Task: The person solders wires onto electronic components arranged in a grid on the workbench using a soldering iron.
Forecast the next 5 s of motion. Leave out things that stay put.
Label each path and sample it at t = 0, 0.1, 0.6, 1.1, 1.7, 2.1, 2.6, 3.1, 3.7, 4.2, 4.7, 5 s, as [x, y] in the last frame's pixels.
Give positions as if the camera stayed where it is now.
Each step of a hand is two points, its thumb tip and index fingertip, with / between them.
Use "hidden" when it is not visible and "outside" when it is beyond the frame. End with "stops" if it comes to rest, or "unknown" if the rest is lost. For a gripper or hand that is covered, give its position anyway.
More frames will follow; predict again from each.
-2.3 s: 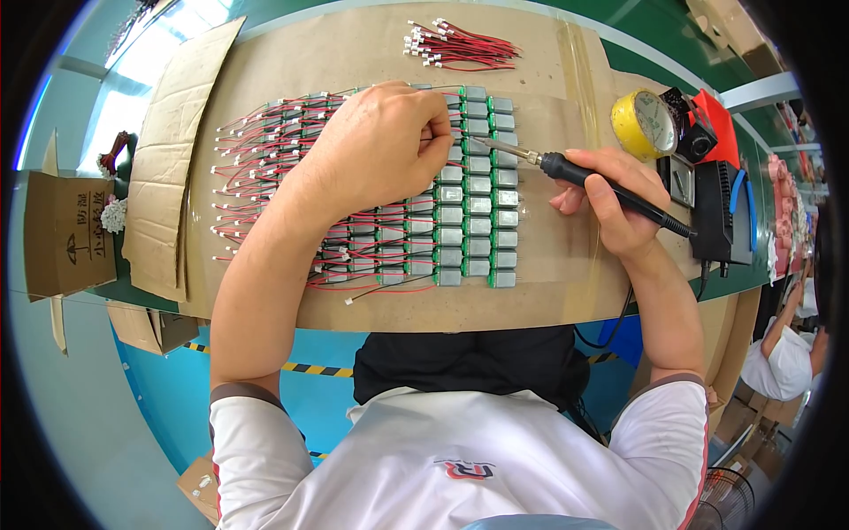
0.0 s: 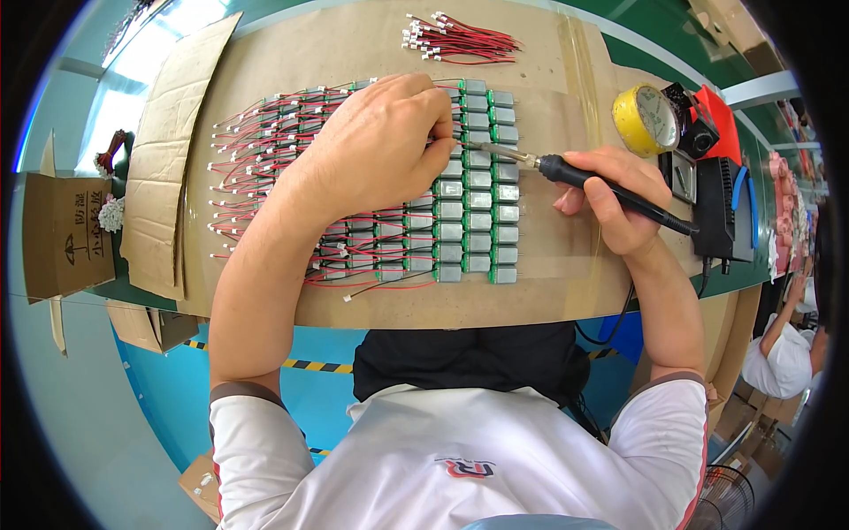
black soldering iron: [580, 178] [580, 175] [587, 116] [514, 59] [533, 52] [570, 102] [546, 131] [558, 125] [546, 139] [591, 150] [583, 183] [579, 183]
red and black wire with white connector: hidden hidden hidden hidden hidden [503, 107] [493, 158] [485, 155] [487, 160] [419, 134] [429, 144] [428, 145]
left hand: [441, 139]/[431, 130] [438, 139]/[429, 130] [443, 139]/[432, 129] [446, 136]/[435, 128] [449, 136]/[440, 128] [448, 136]/[438, 117] [470, 163]/[476, 141] [458, 173]/[467, 153] [471, 175]/[473, 160] [436, 138]/[428, 134] [434, 148]/[427, 144] [433, 147]/[426, 144]
right hand: [586, 179]/[569, 157] [594, 177]/[569, 149] [591, 127]/[577, 88] [496, 60]/[479, 42] [514, 65]/[497, 38] [541, 123]/[534, 85] [518, 162]/[509, 124] [518, 163]/[526, 113] [506, 168]/[507, 131] [593, 178]/[577, 108] [585, 185]/[569, 161] [580, 186]/[566, 161]

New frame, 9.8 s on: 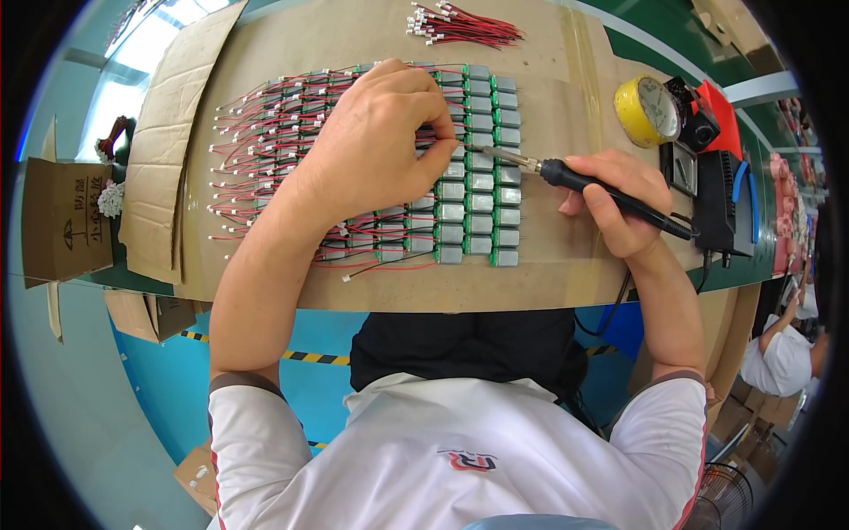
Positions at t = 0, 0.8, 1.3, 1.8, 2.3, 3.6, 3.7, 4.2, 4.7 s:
black soldering iron: [580, 182] [580, 182] [586, 179] [599, 120] [524, 27] [552, 29] [553, 29] [547, 29] [514, 26]
right hand: [586, 186]/[570, 161] [586, 186]/[570, 161] [595, 183]/[575, 154] [597, 129]/[583, 97] [497, 29]/[490, 6] [524, 30]/[527, 5] [523, 31]/[525, 7] [513, 30]/[518, 2] [485, 34]/[484, 3]

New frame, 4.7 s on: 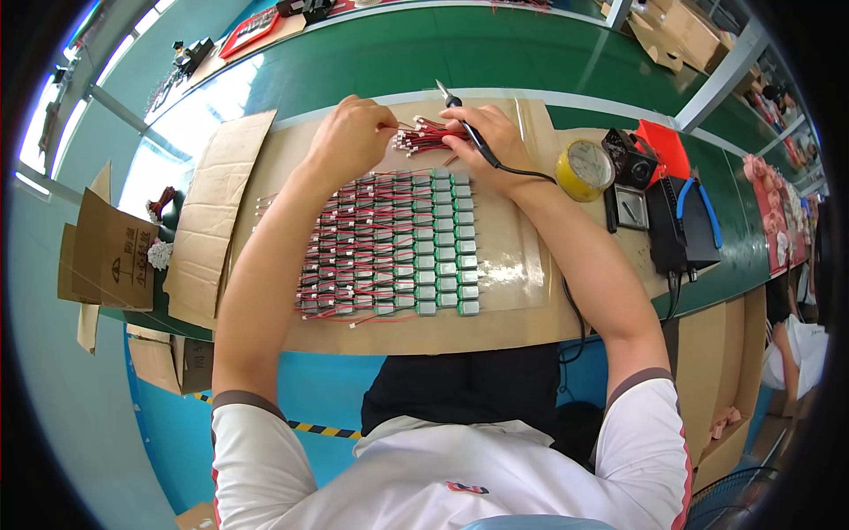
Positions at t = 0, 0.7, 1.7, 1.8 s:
black soldering iron: [470, 129] [490, 137] [490, 204] [494, 200]
red and black wire with white connector: [417, 130] [423, 159] [433, 209] [440, 212]
left hand: [391, 129]/[393, 124] [396, 173]/[393, 169] [423, 219]/[421, 215] [428, 219]/[423, 214]
right hand: [450, 139]/[445, 114] [455, 157]/[453, 127] [448, 219]/[443, 187] [457, 219]/[451, 186]

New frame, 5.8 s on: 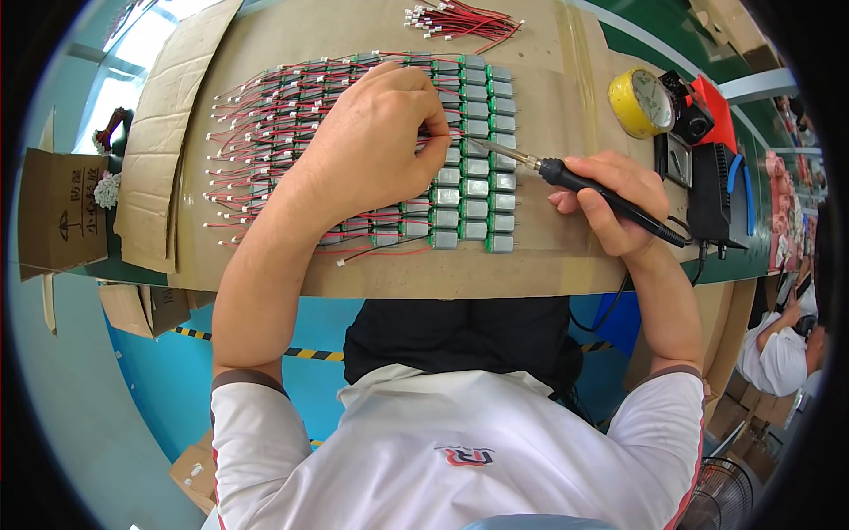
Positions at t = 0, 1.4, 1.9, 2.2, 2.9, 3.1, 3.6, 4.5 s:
black soldering iron: [577, 183] [578, 189] [575, 194] [573, 194] [574, 194] [577, 191] [581, 182] [592, 155]
right hand: [579, 189]/[568, 159] [587, 193]/[569, 163] [583, 200]/[565, 168] [570, 205]/[563, 170] [572, 204]/[564, 170] [585, 199]/[568, 168] [584, 188]/[570, 157] [584, 166]/[578, 132]

